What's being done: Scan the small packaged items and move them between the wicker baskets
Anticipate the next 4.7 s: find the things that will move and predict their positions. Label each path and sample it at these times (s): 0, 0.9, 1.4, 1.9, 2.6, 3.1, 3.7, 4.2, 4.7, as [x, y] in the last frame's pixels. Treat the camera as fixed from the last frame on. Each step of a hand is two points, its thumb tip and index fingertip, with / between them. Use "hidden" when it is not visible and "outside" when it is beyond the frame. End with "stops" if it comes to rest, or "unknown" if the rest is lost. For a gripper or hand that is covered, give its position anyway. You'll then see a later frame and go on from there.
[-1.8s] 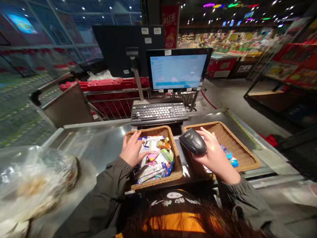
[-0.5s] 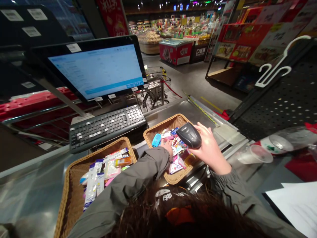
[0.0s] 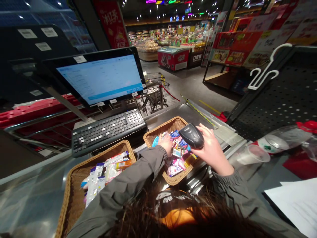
black handheld barcode scanner: [191, 136] [145, 147] [117, 169] [105, 181] [107, 185] [113, 185] [135, 168] [177, 145] [186, 139]
flat white, yellow and blue box: hidden [107, 124] [81, 132] [74, 141] [79, 158] [98, 177] [117, 199] stops
left hand: [171, 155]/[172, 146] [93, 137]/[88, 125] [59, 152]/[52, 138] [48, 163]/[43, 148] [58, 176]/[53, 164] [84, 192]/[82, 182] [99, 209]/[100, 193] [138, 173]/[140, 162] [169, 154]/[174, 150]
right hand: [190, 147]/[190, 133] [145, 162]/[140, 143] [123, 182]/[108, 166] [109, 196]/[100, 176] [114, 198]/[102, 182] [120, 197]/[110, 184] [140, 179]/[133, 165] [177, 156]/[176, 142] [185, 150]/[185, 136]

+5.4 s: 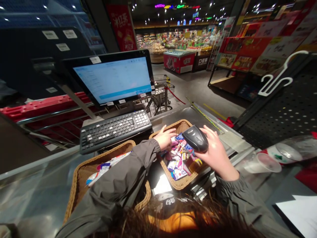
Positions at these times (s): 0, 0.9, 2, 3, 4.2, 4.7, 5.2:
black handheld barcode scanner: [195, 139] [139, 159] [118, 179] [129, 180] [199, 145] [206, 139] [202, 138]
pale purple and white candy packet: hidden [99, 128] [84, 144] [109, 177] hidden hidden hidden
left hand: [172, 146]/[175, 144] [78, 130]/[86, 135] [61, 146]/[69, 150] [99, 171]/[102, 176] [173, 161]/[174, 161] [190, 169]/[189, 161] [183, 147]/[183, 147]
right hand: [193, 149]/[194, 134] [144, 169]/[135, 154] [128, 190]/[113, 175] [135, 193]/[128, 177] [196, 157]/[197, 143] [204, 149]/[205, 138] [200, 148]/[201, 136]

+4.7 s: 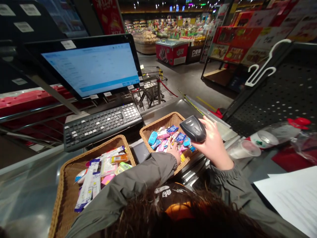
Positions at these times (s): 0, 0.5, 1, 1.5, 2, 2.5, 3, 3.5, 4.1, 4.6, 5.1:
black handheld barcode scanner: [193, 129] [189, 128] [173, 130] [137, 145] [124, 157] [122, 160] [122, 164] [119, 173] [156, 143] [188, 133] [192, 129]
flat pink candy packet: hidden [176, 145] [123, 129] [54, 151] [21, 167] [25, 167] [56, 183] [82, 196] hidden hidden [102, 176]
left hand: [181, 159]/[180, 152] [173, 138]/[173, 138] [116, 130]/[117, 135] [63, 145]/[69, 151] [44, 155]/[53, 159] [48, 157]/[54, 162] [66, 171]/[69, 177] [84, 187]/[85, 192] [113, 171]/[115, 168] [175, 157]/[174, 149] [186, 153]/[189, 148]
right hand: [191, 139]/[192, 128] [187, 138]/[188, 127] [171, 141]/[172, 126] [139, 157]/[135, 143] [130, 169]/[121, 154] [128, 172]/[119, 156] [130, 175]/[120, 162] [128, 182]/[117, 172] [158, 154]/[155, 142] [185, 144]/[188, 131] [190, 139]/[191, 127]

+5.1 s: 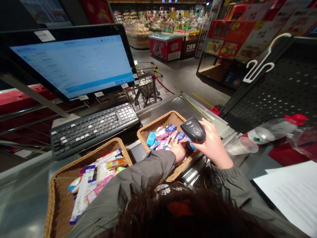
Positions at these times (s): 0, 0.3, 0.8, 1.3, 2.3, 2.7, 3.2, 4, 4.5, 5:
black handheld barcode scanner: [193, 130] [192, 129] [193, 128] [191, 129] [193, 126] [186, 128] [138, 152] [105, 187] [101, 190] [103, 198]
yellow candy tin: hidden hidden [177, 153] [178, 150] [180, 144] [157, 120] [92, 125] [36, 159] [46, 178] [87, 187]
left hand: [186, 153]/[189, 148] [179, 146]/[180, 142] [170, 157]/[173, 149] [177, 153]/[179, 152] [179, 145]/[179, 142] [151, 122]/[151, 119] [88, 129]/[89, 125] [45, 158]/[49, 152] [59, 174]/[58, 171] [93, 182]/[90, 183]
right hand: [191, 141]/[192, 128] [191, 139]/[191, 126] [191, 139]/[192, 126] [188, 138]/[190, 125] [191, 135]/[192, 123] [183, 137]/[185, 122] [143, 164]/[131, 146] [115, 197]/[95, 182] [113, 201]/[94, 185] [113, 207]/[99, 194]

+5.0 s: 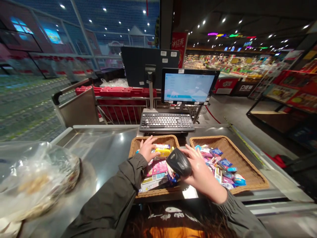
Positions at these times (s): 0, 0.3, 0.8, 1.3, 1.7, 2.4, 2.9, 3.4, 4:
black handheld barcode scanner: [178, 163] [181, 165] [207, 163] [267, 164] [265, 159] [261, 155] [252, 149] [228, 143] [205, 149]
yellow candy tin: [162, 152] [158, 156] [158, 157] stops
dark blue and red gum box: hidden hidden hidden [223, 149] [223, 148] [225, 147] [220, 129] [197, 121] [181, 119]
left hand: [159, 153]/[157, 153] [154, 159]/[152, 158] [171, 154]/[171, 149] [216, 164]/[219, 155] [226, 172]/[225, 158] [222, 145]/[218, 145] [212, 127]/[213, 126] [189, 124]/[191, 119] [170, 123]/[174, 118]
right hand: [184, 173]/[176, 159] [186, 175]/[179, 160] [211, 173]/[207, 157] [260, 169]/[267, 159] [260, 166]/[265, 156] [256, 162]/[262, 152] [247, 156]/[253, 145] [225, 153]/[224, 138] [206, 158]/[203, 140]

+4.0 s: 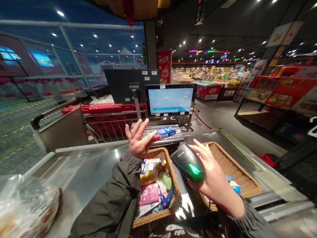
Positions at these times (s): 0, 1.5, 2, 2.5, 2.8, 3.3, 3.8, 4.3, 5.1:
black handheld barcode scanner: [188, 163] [176, 174] [178, 175] [201, 175] [240, 171] [262, 173] [257, 169] [227, 159] [192, 169]
dark blue and red gum box: [164, 133] [152, 159] [145, 168] [143, 168] [142, 168] [142, 168] [142, 168] [142, 168] hidden
light blue candy tin: hidden hidden hidden hidden hidden [226, 177] [226, 158] [200, 138] [170, 135]
left hand: [154, 138]/[157, 133] [143, 162]/[146, 159] [136, 176]/[140, 170] [175, 172]/[176, 162] [212, 179]/[213, 167] [224, 180]/[225, 175] [224, 161]/[221, 158] [192, 141]/[194, 139] [163, 138]/[163, 137]
right hand: [190, 173]/[184, 154] [180, 186]/[173, 170] [182, 187]/[176, 172] [205, 187]/[200, 169] [238, 182]/[239, 168] [260, 183]/[262, 170] [254, 178]/[258, 165] [226, 170]/[227, 155] [194, 180]/[189, 161]

